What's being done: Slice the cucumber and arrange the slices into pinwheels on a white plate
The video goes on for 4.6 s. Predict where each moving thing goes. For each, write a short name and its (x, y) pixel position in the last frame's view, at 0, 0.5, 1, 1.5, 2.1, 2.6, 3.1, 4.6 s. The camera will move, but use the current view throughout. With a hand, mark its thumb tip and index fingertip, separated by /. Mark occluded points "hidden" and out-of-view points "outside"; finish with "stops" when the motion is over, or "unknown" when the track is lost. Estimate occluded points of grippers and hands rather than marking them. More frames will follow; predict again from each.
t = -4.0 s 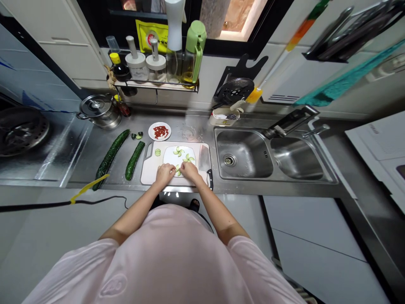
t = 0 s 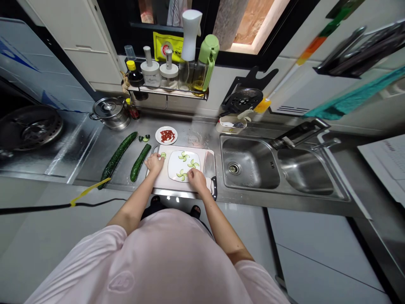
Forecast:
thin cucumber slice: (163, 155) (163, 156) (169, 154) (176, 155) stops
left hand: (162, 158)/(160, 157) (163, 158)/(161, 157) (169, 154)/(166, 152) (175, 155)/(170, 150) (178, 158)/(173, 151) (175, 152)/(179, 164) (178, 156)/(176, 159) (176, 156)/(176, 155)
right hand: (190, 173)/(189, 174) (189, 173)/(188, 174) (188, 167)/(187, 168) (188, 154)/(186, 153) (182, 155)/(180, 156) (183, 157)/(180, 156) (183, 158)/(180, 157) (180, 158)/(178, 159)

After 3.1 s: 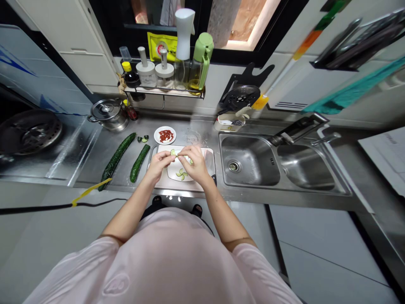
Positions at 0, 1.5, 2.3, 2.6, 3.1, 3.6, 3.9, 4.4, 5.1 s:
right hand: (180, 157)/(177, 157) (178, 158)/(177, 159) (177, 163)/(176, 165) stops

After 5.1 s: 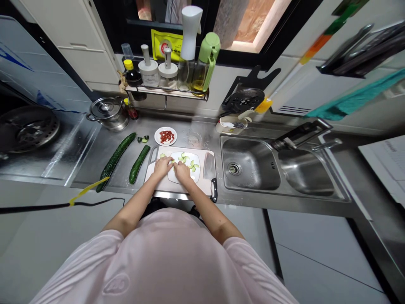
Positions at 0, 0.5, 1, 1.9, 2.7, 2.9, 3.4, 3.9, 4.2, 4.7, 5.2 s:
thin cucumber slice: (163, 155) (163, 155) (163, 155) (164, 155) (177, 157) (178, 156) (177, 158) stops
left hand: (173, 164)/(173, 161) (173, 164)/(173, 161) (162, 157)/(160, 154) (165, 156)/(164, 154) (176, 159)/(174, 153) (170, 151)/(177, 158) (170, 149)/(182, 168) (177, 160)/(176, 162) (176, 160)/(175, 161) (174, 159)/(174, 160) (172, 158)/(170, 157)
right hand: (176, 167)/(175, 165) (176, 167)/(175, 165) (177, 167)/(175, 166) (177, 165)/(176, 165) (180, 154)/(179, 156) (181, 153)/(180, 155) (180, 153)/(180, 156) (180, 156)/(180, 158) stops

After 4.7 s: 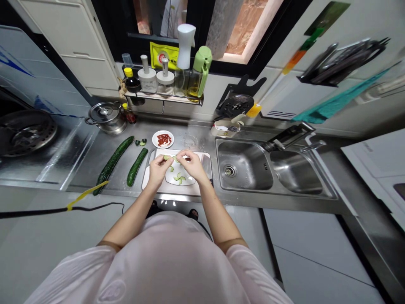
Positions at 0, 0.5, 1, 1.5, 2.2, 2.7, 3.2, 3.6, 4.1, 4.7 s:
thin cucumber slice: (172, 158) (173, 160) (172, 164) stops
left hand: (172, 159)/(172, 161) (170, 159)/(168, 158) (168, 166)/(168, 165) (168, 167)/(168, 166) (169, 170)/(172, 168) (169, 171)/(172, 169) (170, 171)/(172, 169) (170, 170)/(172, 169) (170, 168)/(172, 168) (156, 146)/(157, 145)
right hand: (178, 157)/(177, 159) (178, 157)/(177, 159) (176, 163)/(175, 165) (176, 164)/(176, 165) (175, 165)/(176, 164) (177, 165)/(178, 165) (177, 166)/(178, 165) (178, 166)/(178, 166) (188, 174)/(187, 175) (190, 174)/(190, 176)

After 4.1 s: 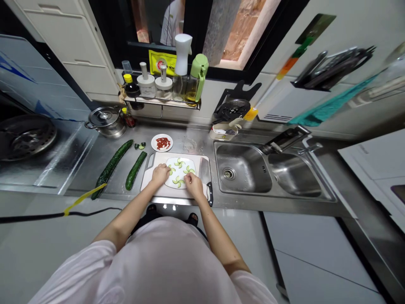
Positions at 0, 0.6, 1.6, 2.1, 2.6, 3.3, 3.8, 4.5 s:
small red chili piece: hidden hidden hidden hidden (164, 145) (180, 148) (181, 152) (179, 158)
left hand: (168, 171)/(171, 171) (154, 150)/(156, 149) (158, 147)/(156, 147) (158, 146)/(156, 147) (166, 145)/(165, 144) (179, 151)/(178, 147) (180, 154)/(181, 149) (175, 159)/(176, 156)
right hand: (186, 177)/(186, 179) (189, 177)/(188, 179) (191, 176)/(190, 178) (192, 176)/(191, 179) (190, 171)/(189, 173) (183, 151)/(182, 151) (183, 155)/(182, 155) (183, 160)/(183, 161)

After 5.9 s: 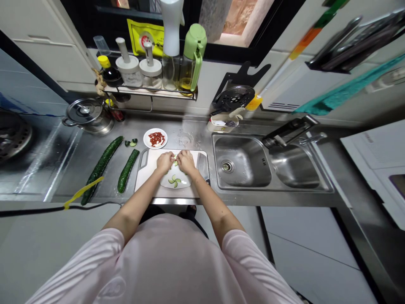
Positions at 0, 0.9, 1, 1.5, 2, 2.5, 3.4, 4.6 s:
left hand: (173, 159)/(174, 157) (173, 159)/(174, 157) (173, 159)/(174, 157) (167, 161)/(168, 159) (155, 155)/(155, 153) (154, 145)/(154, 145) unknown
right hand: (178, 159)/(177, 159) (179, 159)/(178, 159) (179, 160)/(179, 160) (177, 171)/(175, 170) (185, 183)/(183, 183) (188, 183)/(186, 183) (189, 182)/(187, 182) (178, 156)/(175, 153)

